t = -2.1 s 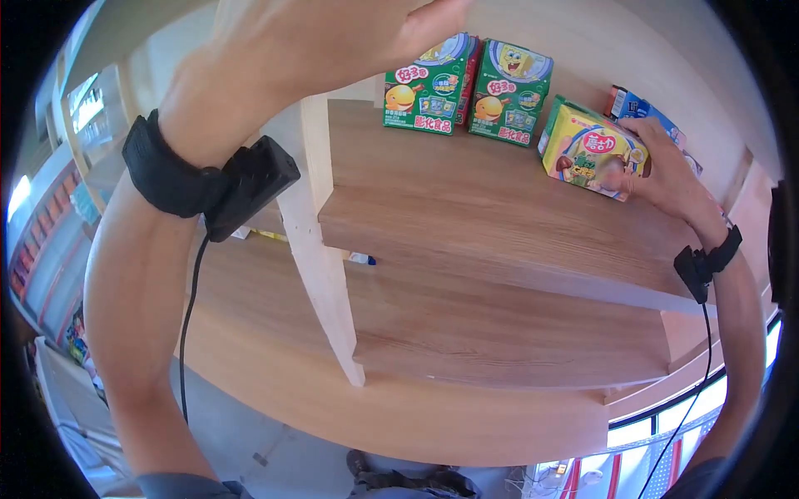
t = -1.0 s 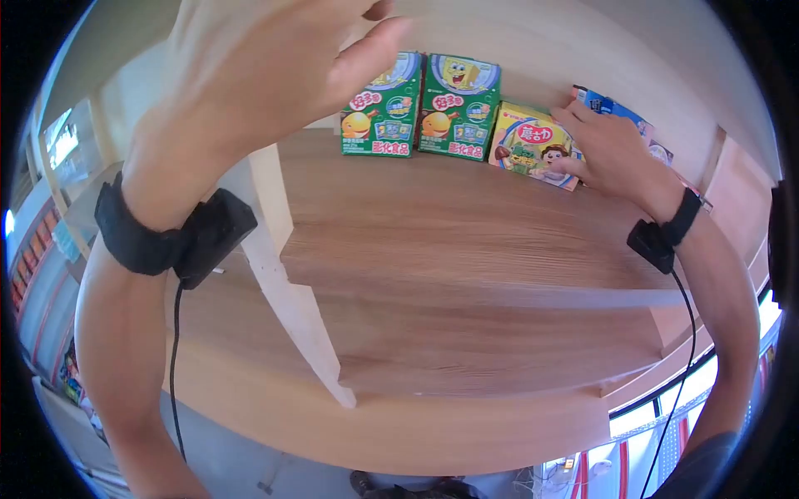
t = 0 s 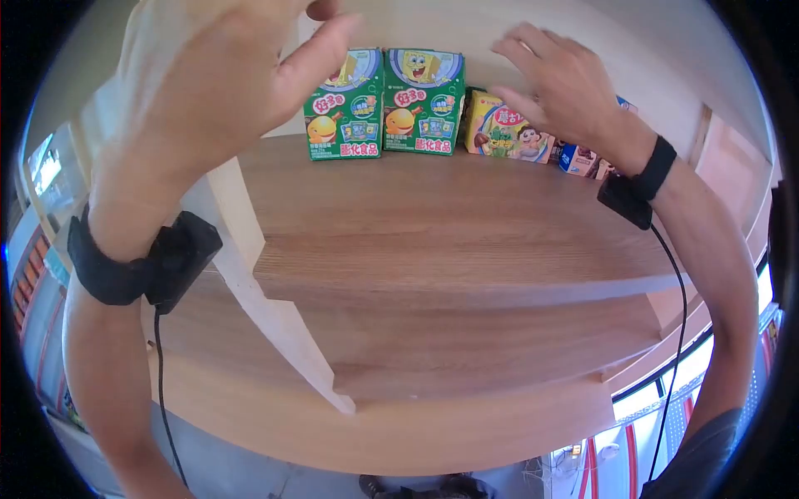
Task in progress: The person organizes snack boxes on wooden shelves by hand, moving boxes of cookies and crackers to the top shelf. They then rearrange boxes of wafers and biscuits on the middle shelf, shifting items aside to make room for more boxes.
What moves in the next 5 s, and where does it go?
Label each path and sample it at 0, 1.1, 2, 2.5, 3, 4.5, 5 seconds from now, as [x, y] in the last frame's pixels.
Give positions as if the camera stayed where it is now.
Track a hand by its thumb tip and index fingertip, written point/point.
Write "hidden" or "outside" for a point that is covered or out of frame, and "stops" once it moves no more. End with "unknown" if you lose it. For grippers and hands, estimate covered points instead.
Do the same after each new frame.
left hand: [361, 8]/[345, 13] [313, 25]/[297, 27] [292, 22]/[284, 24] [273, 30]/[271, 24] [307, 17]/[303, 18] [308, 165]/[290, 175] outside
right hand: [501, 95]/[503, 47] [356, 120]/[331, 49] [524, 140]/[515, 98] [588, 124]/[577, 73] [588, 125]/[581, 80] [611, 271]/[610, 239] [607, 255]/[615, 226]

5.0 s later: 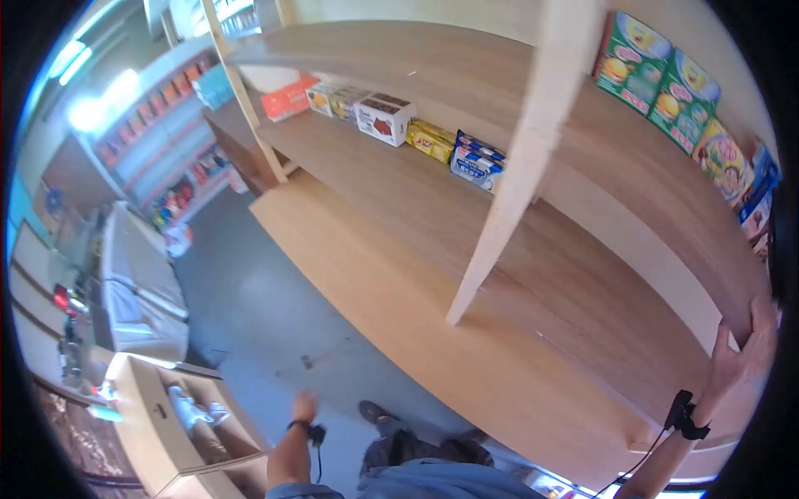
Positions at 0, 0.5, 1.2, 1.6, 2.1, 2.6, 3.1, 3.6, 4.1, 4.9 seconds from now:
blue and white wafer packs: [478, 162] [478, 162] [478, 162] [478, 162] [478, 162] [472, 169] [472, 166] [394, 162] [358, 263] outside
yellow 3+2 biscuit packs: [431, 140] [431, 140] [431, 140] [431, 140] [431, 140] [431, 140] [431, 140] [431, 140] [440, 147] [374, 198]
left hand: [322, 409]/[316, 403] [307, 428]/[306, 424] [266, 324]/[264, 324] [324, 158]/[326, 147] [330, 159]/[333, 150] [331, 160]/[335, 150] [330, 160]/[334, 148] [334, 160]/[339, 146] [427, 156]/[443, 127] [357, 202]/[384, 183]
right hand: [738, 319]/[756, 296] [452, 283]/[453, 251] [390, 226]/[403, 192] [400, 217]/[410, 195] [371, 207]/[411, 189] [475, 178]/[490, 152] [478, 180]/[488, 153] [394, 191]/[408, 152] [342, 300]/[352, 274] [321, 28]/outside

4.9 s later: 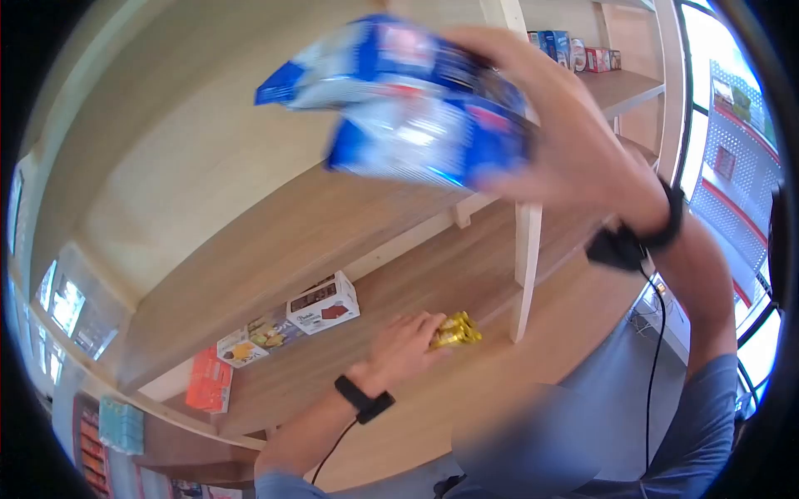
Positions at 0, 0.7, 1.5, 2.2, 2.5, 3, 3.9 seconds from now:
blue and white wafer packs: [406, 106] [381, 130] [384, 123] [382, 119] [377, 122] stops
yellow 3+2 biscuit packs: [447, 332] [253, 210] [303, 166] stops
left hand: [444, 349]/[438, 315] [264, 260]/[234, 195] [292, 177]/[277, 155] [298, 177]/[274, 166] [297, 176]/[275, 166] [297, 175]/[275, 165] [279, 189]/[280, 160]
right hand: [472, 167]/[447, 50] [403, 134]/[364, 109] [412, 128]/[398, 97] [415, 120]/[396, 90] [399, 126]/[372, 96] [397, 136]/[384, 106] [398, 137]/[385, 108]

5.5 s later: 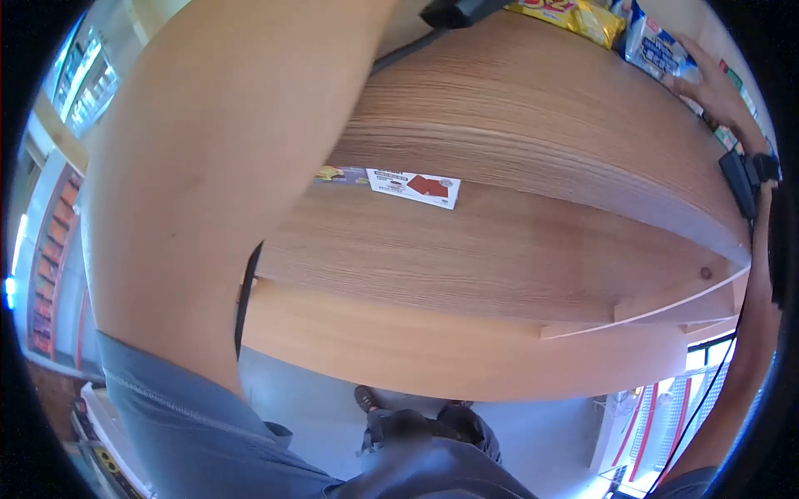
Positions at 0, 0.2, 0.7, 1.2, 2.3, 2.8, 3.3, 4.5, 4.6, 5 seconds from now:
yellow 3+2 biscuit packs: [568, 12] [553, 3] stops
white Bebin brownie boxes: [415, 187] [415, 187] [415, 187] hidden hidden [434, 200] [435, 201] [434, 187] stops
purple cookie boxes: [341, 176] [341, 176] [341, 176] [341, 176] [341, 176] [341, 176] [341, 176] [350, 188] [347, 219] [180, 388]
left hand: [530, 3]/outside outside outside [547, 28]/outside [637, 17]/outside [729, 81]/[710, 39] [350, 236]/[367, 199] [331, 211]/[342, 150] [323, 238]/[339, 176] [157, 403]/[190, 271]
right hand: [669, 80]/[669, 35] [664, 61]/[669, 29] [704, 217]/[720, 148] [466, 232]/[457, 193] [422, 225]/[436, 176] [441, 220]/[465, 165] [447, 224]/[467, 169] [436, 200]/[473, 154] stops

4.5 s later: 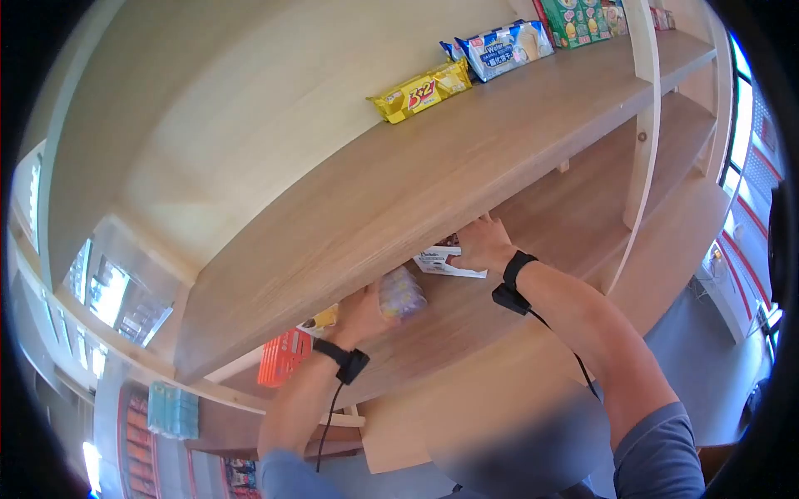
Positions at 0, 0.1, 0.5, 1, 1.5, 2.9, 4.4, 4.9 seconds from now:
white Bebin brownie boxes: [449, 256] [450, 257] [450, 259] [450, 258] [452, 267] [342, 143] [351, 128] [347, 134]
purple cookie boxes: [397, 296] [410, 315] [382, 430] [272, 193] [267, 193] [266, 195] [274, 184] [274, 185]
left hand: [396, 317]/[375, 274] [404, 337]/[386, 291] [370, 451]/[371, 341] [271, 215]/[251, 155] [266, 203]/[249, 168] [245, 205]/[243, 176] [257, 199]/[245, 171] unknown
right hand: [457, 262]/[456, 217] [457, 264]/[456, 219] [457, 264]/[454, 220] [457, 264]/[454, 219] [452, 266]/[449, 236] [341, 148]/[310, 96] [367, 139]/[342, 95] unknown

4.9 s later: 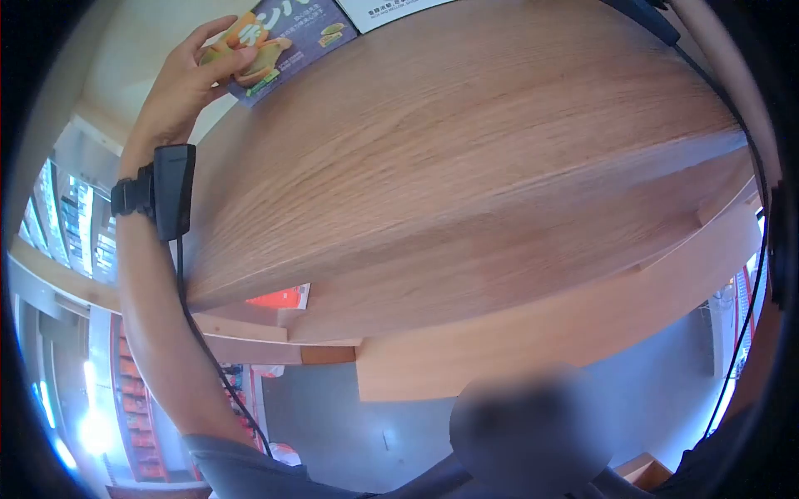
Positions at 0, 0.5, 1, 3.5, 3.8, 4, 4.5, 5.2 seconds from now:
white and yellow cracker boxes: [425, 254] [425, 254] [425, 254] [425, 254] [425, 254] [425, 254] [425, 254] [415, 270]
orange snack boxes: [281, 298] [281, 298] [281, 298] hidden hidden [296, 260] [287, 251] [287, 252]

